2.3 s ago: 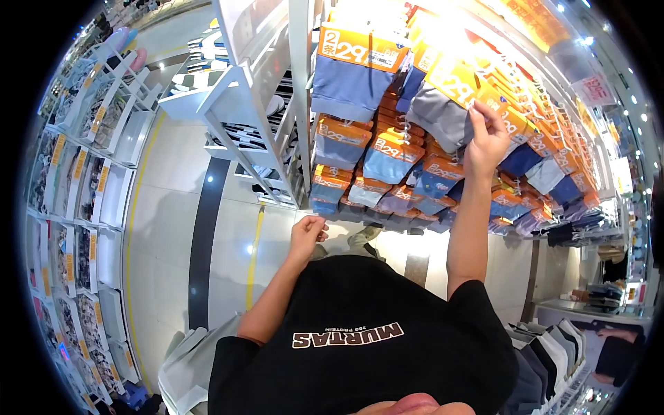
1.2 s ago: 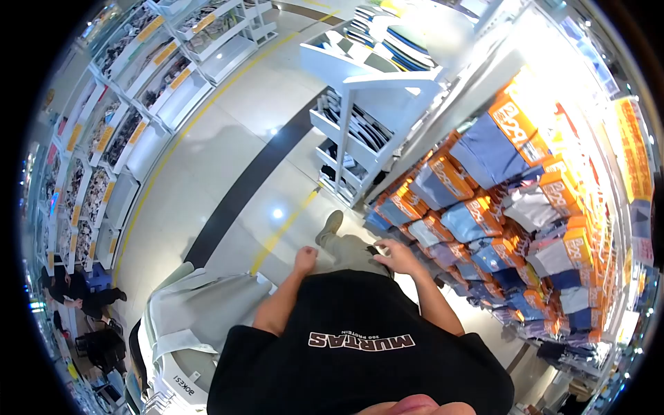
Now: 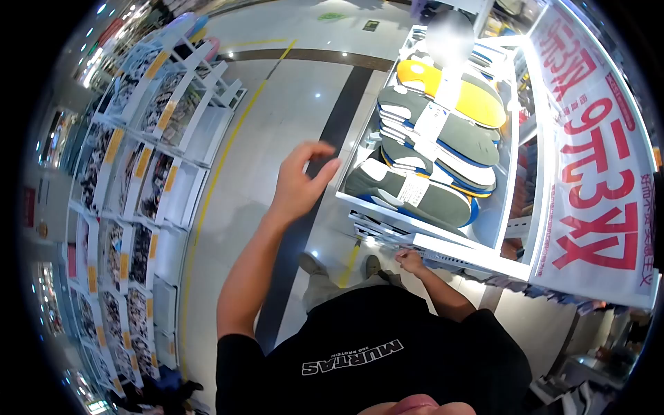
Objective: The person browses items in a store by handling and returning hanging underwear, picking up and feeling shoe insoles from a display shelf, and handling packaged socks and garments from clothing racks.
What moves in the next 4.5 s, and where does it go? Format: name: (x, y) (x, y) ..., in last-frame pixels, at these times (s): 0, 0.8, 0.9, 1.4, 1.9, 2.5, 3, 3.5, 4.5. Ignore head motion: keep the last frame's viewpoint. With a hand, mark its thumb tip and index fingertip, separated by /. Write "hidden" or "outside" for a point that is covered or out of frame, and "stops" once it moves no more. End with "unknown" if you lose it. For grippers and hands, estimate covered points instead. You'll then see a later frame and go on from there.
green, blue and white sock bundle: (436, 122) (438, 119) (446, 101) (428, 67) (485, 104) (464, 95) (468, 93) (463, 114) (457, 103)
left hand: (336, 164)/(329, 151) (423, 131)/(438, 102) (429, 114)/(440, 88) (429, 78)/(447, 92) (458, 99)/(470, 101) (465, 101)/(474, 114) (459, 98)/(478, 110) (459, 104)/(473, 121) (462, 101)/(471, 114)
right hand: (395, 257)/(396, 256) (370, 247)/(375, 239) (382, 236)/(387, 227) (400, 118)/(445, 97) (466, 130)/(488, 118) (440, 110)/(473, 116) (430, 110)/(464, 112) (451, 120)/(454, 119) (418, 106)/(452, 104)

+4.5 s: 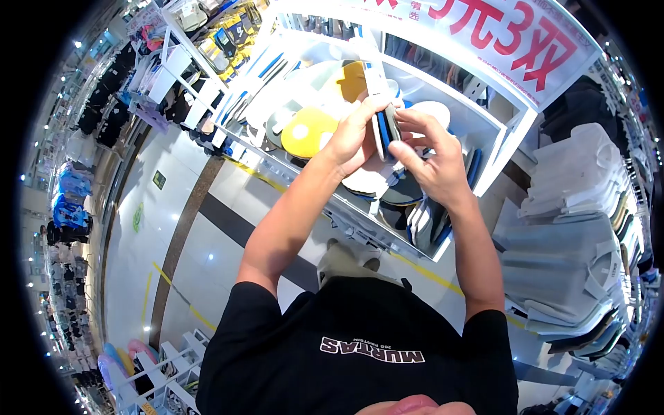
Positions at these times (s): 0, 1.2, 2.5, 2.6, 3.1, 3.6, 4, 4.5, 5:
green, blue and white sock bundle: (380, 106) (413, 132) (381, 153) stops
yellow, white and dark gray sock bundle: (327, 114) (327, 114) (367, 88) (365, 86) (368, 88) (366, 88) (358, 88) (351, 93) (368, 106)
left hand: (383, 99)/(391, 97) (408, 149)/(397, 115) (356, 74)/(381, 74) (359, 77)/(373, 71) (363, 81)/(370, 69) (364, 80)/(368, 65) (341, 74)/(375, 78) (365, 116)/(354, 82) (367, 121)/(358, 96)
right hand: (391, 150)/(401, 112) (453, 167)/(454, 158) (396, 129)/(399, 100) (404, 126)/(400, 104) (390, 138)/(395, 115) (383, 144)/(384, 119) (379, 146)/(394, 100) (393, 133)/(403, 104) (386, 149)/(392, 131)

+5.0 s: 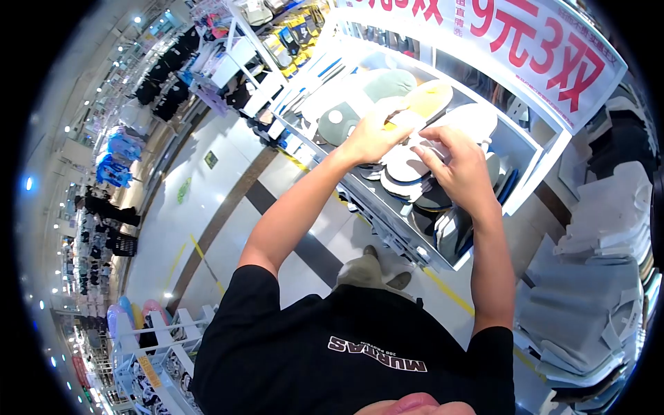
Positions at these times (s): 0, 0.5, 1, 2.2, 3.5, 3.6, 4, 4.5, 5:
green, blue and yellow sock bundle: (363, 104) (367, 98) (334, 72) (310, 52) (317, 62) (317, 62) (326, 65) (320, 57) (327, 44)
left hand: (409, 126)/(405, 103) (362, 117)/(357, 87) (339, 74)/(350, 72) (325, 61)/(348, 61) (324, 66)/(342, 79) (323, 66)/(340, 79) (330, 67)/(355, 74) (319, 58)/(351, 61) (325, 73)/(334, 43)
right hand: (421, 151)/(428, 136) (425, 149)/(429, 139) (417, 120)/(421, 114) (319, 91)/(328, 71) (333, 76)/(335, 80) (336, 77)/(337, 81) (333, 83)/(340, 82) (320, 85)/(332, 72) (321, 91)/(341, 68)

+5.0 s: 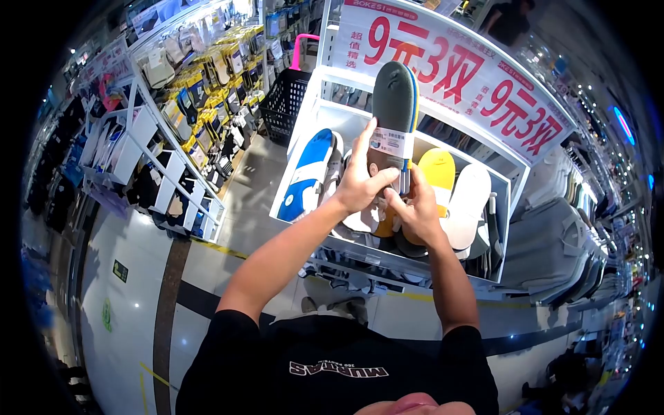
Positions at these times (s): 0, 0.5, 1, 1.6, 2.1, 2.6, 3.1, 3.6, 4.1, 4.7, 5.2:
green, blue and yellow sock bundle: (393, 133) (386, 133) (396, 130) (406, 140) (400, 172) stops
blue, white and gray sock bundle: (309, 174) (309, 174) (309, 174) (309, 174) (311, 160) (306, 162) (316, 164) (330, 158) (367, 143) stops
left hand: (392, 170)/(376, 125) (387, 166)/(379, 147) (381, 161)/(381, 159) (368, 161)/(362, 152) (323, 190)/(318, 152) (307, 178)/(307, 140) (328, 190)/(310, 158) (336, 181)/(330, 152) (361, 154)/(360, 139) (359, 172)/(352, 174) (362, 168)/(355, 168)
right hand: (387, 191)/(398, 160) (389, 192)/(403, 159) (401, 182)/(413, 155) (409, 176)/(416, 156) (406, 207)/(419, 181) (395, 215)/(405, 192) (352, 223)/(359, 195) (348, 220)/(356, 191) (375, 179)/(370, 164) (359, 196)/(375, 160) (359, 193)/(374, 162)

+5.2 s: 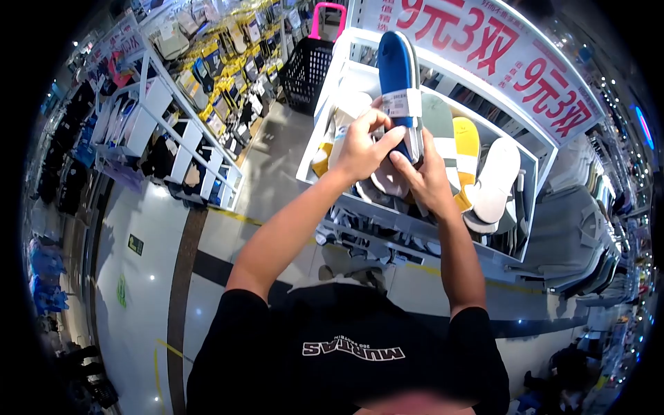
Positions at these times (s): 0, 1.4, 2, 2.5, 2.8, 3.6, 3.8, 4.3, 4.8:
blue, white and gray sock bundle: (400, 101) (414, 140) (437, 183) stops
black, gray and white sock bundle: hidden hidden (440, 249) (421, 283) (414, 299) (394, 286) (392, 290) (398, 285) (386, 285)
left hand: (398, 130)/(390, 129) (413, 156)/(414, 140) (387, 321)/(387, 316) (402, 306)/(399, 301) (403, 315)/(398, 311) (395, 297)/(393, 290) (392, 296)/(394, 291) (390, 291)/(391, 285) (375, 285)/(385, 284)
right hand: (395, 155)/(410, 125) (400, 266)/(404, 253) (429, 244)/(448, 229) (421, 301)/(419, 287) (409, 318)/(412, 300) (395, 310)/(398, 293) (392, 311)/(396, 299) (392, 307)/(394, 306) (386, 306)/(388, 299)

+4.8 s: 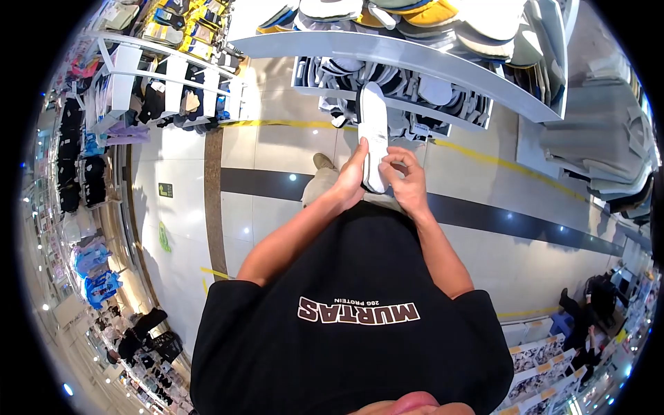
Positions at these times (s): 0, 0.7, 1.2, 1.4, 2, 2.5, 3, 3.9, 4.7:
black, gray and white sock bundle: (372, 137) (358, 145) (361, 138) (391, 113) (419, 88) (365, 78) (365, 78) hidden hidden
left hand: (362, 140)/(381, 142) (363, 147)/(363, 145) (381, 166)/(357, 148) (384, 177)/(378, 158) (257, 188)/(260, 189) (243, 201)/(247, 202) (217, 183)/(222, 183) (191, 85)/(193, 85) (245, 13)/(248, 14)
right hand: (380, 168)/(385, 159) (377, 190)/(379, 158) (368, 180)/(379, 148) (410, 141)/(417, 126) (419, 90)/(448, 88) (268, 122)/(272, 116) (209, 137)/(213, 131) outside unknown

